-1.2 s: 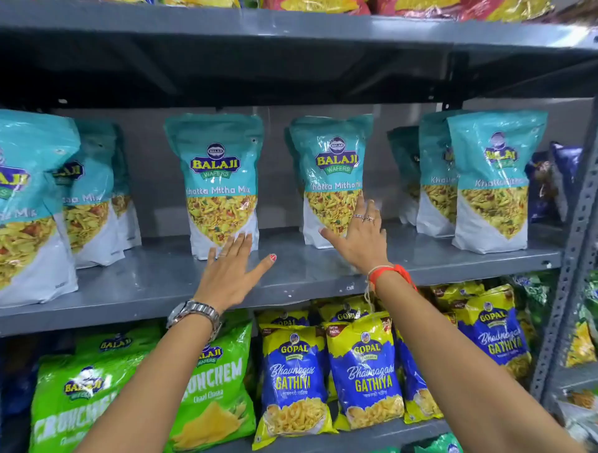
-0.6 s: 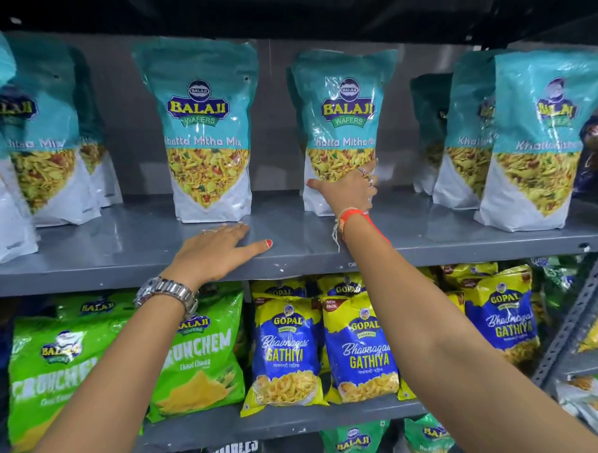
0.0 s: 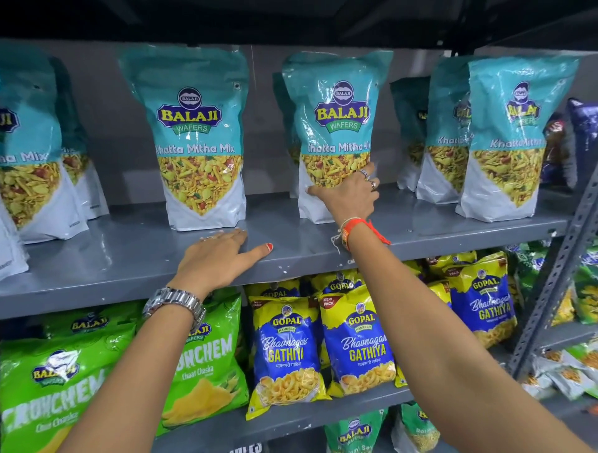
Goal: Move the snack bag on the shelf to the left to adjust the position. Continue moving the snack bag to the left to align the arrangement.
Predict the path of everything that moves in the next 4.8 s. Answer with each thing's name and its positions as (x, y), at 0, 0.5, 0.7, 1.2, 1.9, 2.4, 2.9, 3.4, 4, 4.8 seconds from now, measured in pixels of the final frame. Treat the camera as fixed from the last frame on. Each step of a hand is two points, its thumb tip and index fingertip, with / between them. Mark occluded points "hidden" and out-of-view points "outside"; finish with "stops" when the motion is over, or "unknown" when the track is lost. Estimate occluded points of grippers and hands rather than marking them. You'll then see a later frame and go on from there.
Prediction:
teal Balaji Khatta Mitha Mix bag: (336, 137) (345, 139) stops
teal Balaji Khatta Mitha Mix bag: (195, 139) (195, 139) (195, 139) (195, 139) (195, 139) (194, 142) (183, 143) (173, 146) stops
left hand: (273, 245)/(249, 233) (271, 245)/(247, 228) (271, 245)/(247, 228) (271, 245)/(246, 228) (142, 259)/(118, 243) (126, 264)/(107, 245) (125, 263)/(106, 259) (121, 262)/(98, 268) (120, 261)/(101, 265) (121, 261)/(100, 263)
right hand: (304, 186)/(366, 169) (315, 196)/(384, 173) (317, 199)/(388, 174) (316, 199)/(392, 173) (182, 195)/(240, 177) (160, 195)/(238, 164) (149, 202)/(236, 169) (133, 221)/(235, 181) (129, 218)/(232, 183) (134, 218)/(232, 175)

